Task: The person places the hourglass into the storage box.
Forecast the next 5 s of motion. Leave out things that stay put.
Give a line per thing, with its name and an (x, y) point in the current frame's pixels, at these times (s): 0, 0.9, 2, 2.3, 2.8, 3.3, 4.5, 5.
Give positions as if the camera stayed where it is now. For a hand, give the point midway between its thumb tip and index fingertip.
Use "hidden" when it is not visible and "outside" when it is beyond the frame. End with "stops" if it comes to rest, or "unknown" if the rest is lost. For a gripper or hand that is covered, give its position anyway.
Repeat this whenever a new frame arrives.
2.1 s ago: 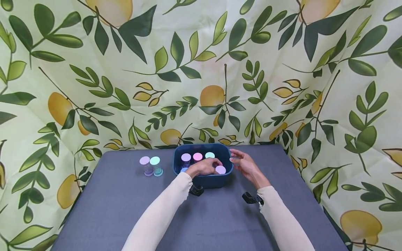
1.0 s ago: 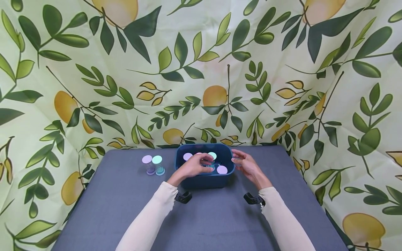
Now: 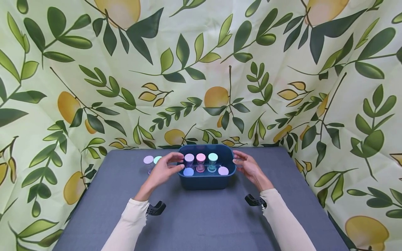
purple hourglass: (150, 164) (150, 164) (150, 164) (150, 164) (150, 164) (150, 165) (142, 164) (141, 159)
left hand: (185, 162) (158, 162) (144, 161) (145, 162) (147, 162) (149, 162) (140, 160) (139, 154)

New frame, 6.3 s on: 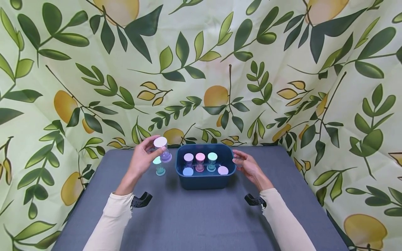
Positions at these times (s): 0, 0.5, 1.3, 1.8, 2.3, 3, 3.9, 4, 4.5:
purple hourglass: (163, 149) (178, 150) (200, 159) (204, 163) (208, 168) (211, 172) stops
left hand: (163, 143) (180, 145) (203, 154) (208, 160) (212, 166) (213, 172) stops

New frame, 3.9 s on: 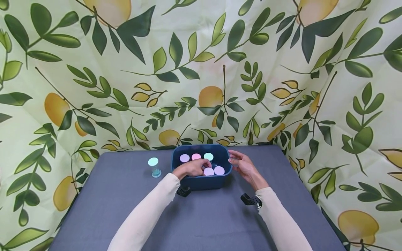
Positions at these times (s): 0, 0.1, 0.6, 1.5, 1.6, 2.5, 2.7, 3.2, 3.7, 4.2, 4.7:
left hand: (209, 174) (209, 174) (208, 172) (195, 163) (190, 162) (160, 158) (155, 157) (150, 159) (152, 162) stops

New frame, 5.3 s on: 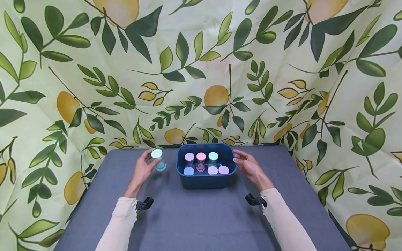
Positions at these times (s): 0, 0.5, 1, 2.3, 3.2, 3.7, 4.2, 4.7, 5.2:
teal hourglass: (159, 160) (162, 154) (170, 152) (198, 158) (201, 166) (201, 169) (202, 170) stops
left hand: (158, 155) (163, 149) (171, 146) (200, 154) (205, 164) (204, 167) (205, 170) (204, 172) (203, 173)

